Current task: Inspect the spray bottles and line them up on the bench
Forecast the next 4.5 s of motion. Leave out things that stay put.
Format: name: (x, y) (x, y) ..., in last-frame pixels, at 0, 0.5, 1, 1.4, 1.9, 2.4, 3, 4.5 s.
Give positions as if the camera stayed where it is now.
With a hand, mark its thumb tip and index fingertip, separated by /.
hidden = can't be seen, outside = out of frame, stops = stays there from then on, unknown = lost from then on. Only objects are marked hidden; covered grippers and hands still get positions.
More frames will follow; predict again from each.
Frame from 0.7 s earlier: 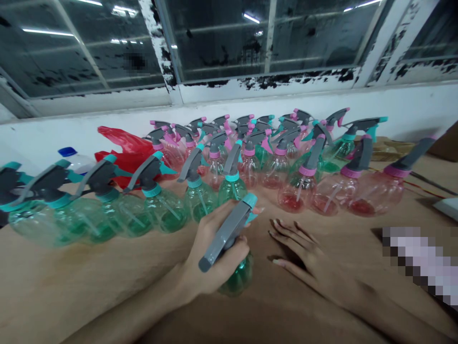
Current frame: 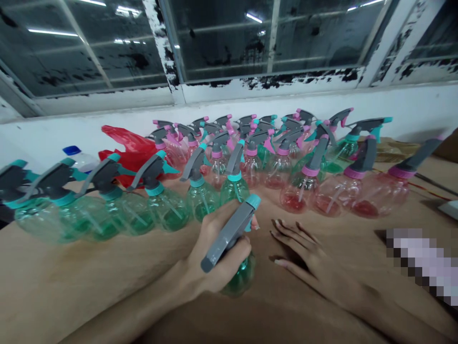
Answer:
left hand: (244, 237)/(259, 231) (245, 236)/(257, 233) (245, 235)/(253, 236) (245, 235)/(263, 221) (248, 237)/(267, 223) (246, 234)/(260, 227) (250, 231)/(263, 216) (247, 234)/(262, 224)

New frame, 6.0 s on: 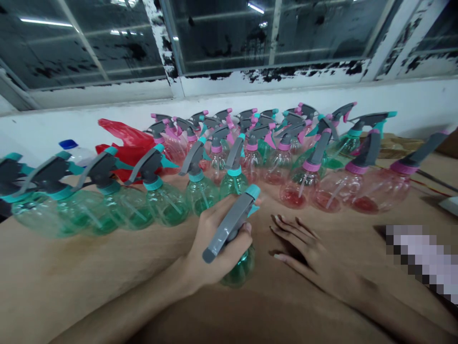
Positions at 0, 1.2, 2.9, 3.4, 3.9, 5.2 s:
green spray bottle with teal nozzle: (236, 240) (236, 241) (293, 207) (280, 186) (271, 172) (271, 172)
left hand: (246, 224)/(262, 213) (246, 229)/(262, 220) (302, 210)/(292, 178) (245, 242)/(247, 220) (246, 242)/(251, 224) (297, 207)/(298, 198)

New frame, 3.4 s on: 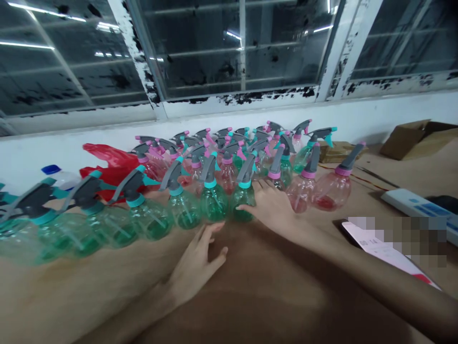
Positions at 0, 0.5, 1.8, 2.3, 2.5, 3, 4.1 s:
green spray bottle with teal nozzle: (247, 196) (242, 184) stops
pink spray bottle with grey trigger: (273, 177) (273, 178) (273, 188) (260, 225) (242, 245) (226, 248) hidden
left hand: (222, 248)/(224, 228) (224, 248)/(228, 231) (261, 212)/(263, 204) (283, 236)/(269, 192) (264, 231)/(262, 204) (232, 235)/(242, 218) unknown

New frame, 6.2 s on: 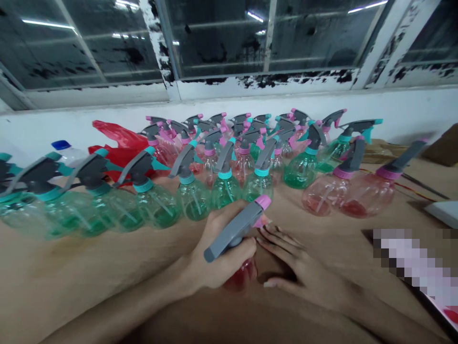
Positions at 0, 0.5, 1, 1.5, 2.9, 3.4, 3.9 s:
left hand: (250, 238)/(264, 233) (252, 230)/(271, 213) (253, 228)/(268, 217) (255, 229)/(271, 212) (248, 236)/(261, 234) (248, 230)/(263, 223) (252, 231)/(262, 221)

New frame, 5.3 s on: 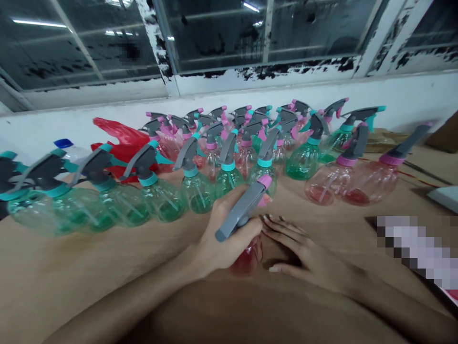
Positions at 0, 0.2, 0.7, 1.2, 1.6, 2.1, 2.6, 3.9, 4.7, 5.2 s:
pink spray bottle with grey trigger: (245, 231) (244, 231) (245, 231) (245, 232) (245, 230) (245, 231) hidden (313, 193) (293, 167) (296, 165)
right hand: (276, 267)/(264, 226) (276, 268)/(264, 227) (276, 267)/(264, 227) (276, 268)/(264, 227) (276, 268)/(264, 228) (276, 268)/(264, 227) (275, 268)/(264, 227) (313, 212)/(314, 192) (292, 176)/(306, 164) (335, 170)/(336, 166)

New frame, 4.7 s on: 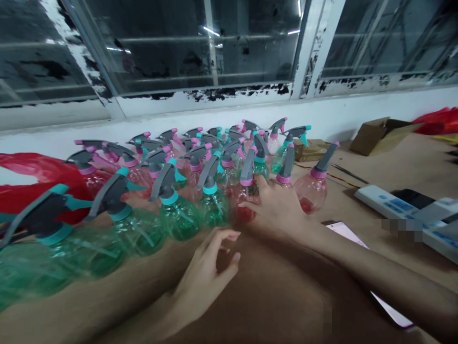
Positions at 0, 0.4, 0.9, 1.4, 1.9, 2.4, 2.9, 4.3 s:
pink spray bottle with grey trigger: (283, 180) (283, 180) (279, 186) (280, 193) (278, 228) (211, 279) (173, 299) (167, 286)
left hand: (233, 256)/(238, 239) (241, 238)/(245, 226) (259, 229)/(260, 219) (259, 234)/(260, 224) (264, 241)/(256, 212) (225, 271)/(220, 233) (175, 285)/(186, 275) (171, 269)/(179, 258)
right hand: (244, 202)/(255, 187) (273, 197)/(276, 190) (287, 195)/(292, 178) (287, 199)/(290, 186) (279, 246)/(286, 227) (196, 335)/(216, 276) (215, 318)/(206, 268) (228, 298)/(216, 259)

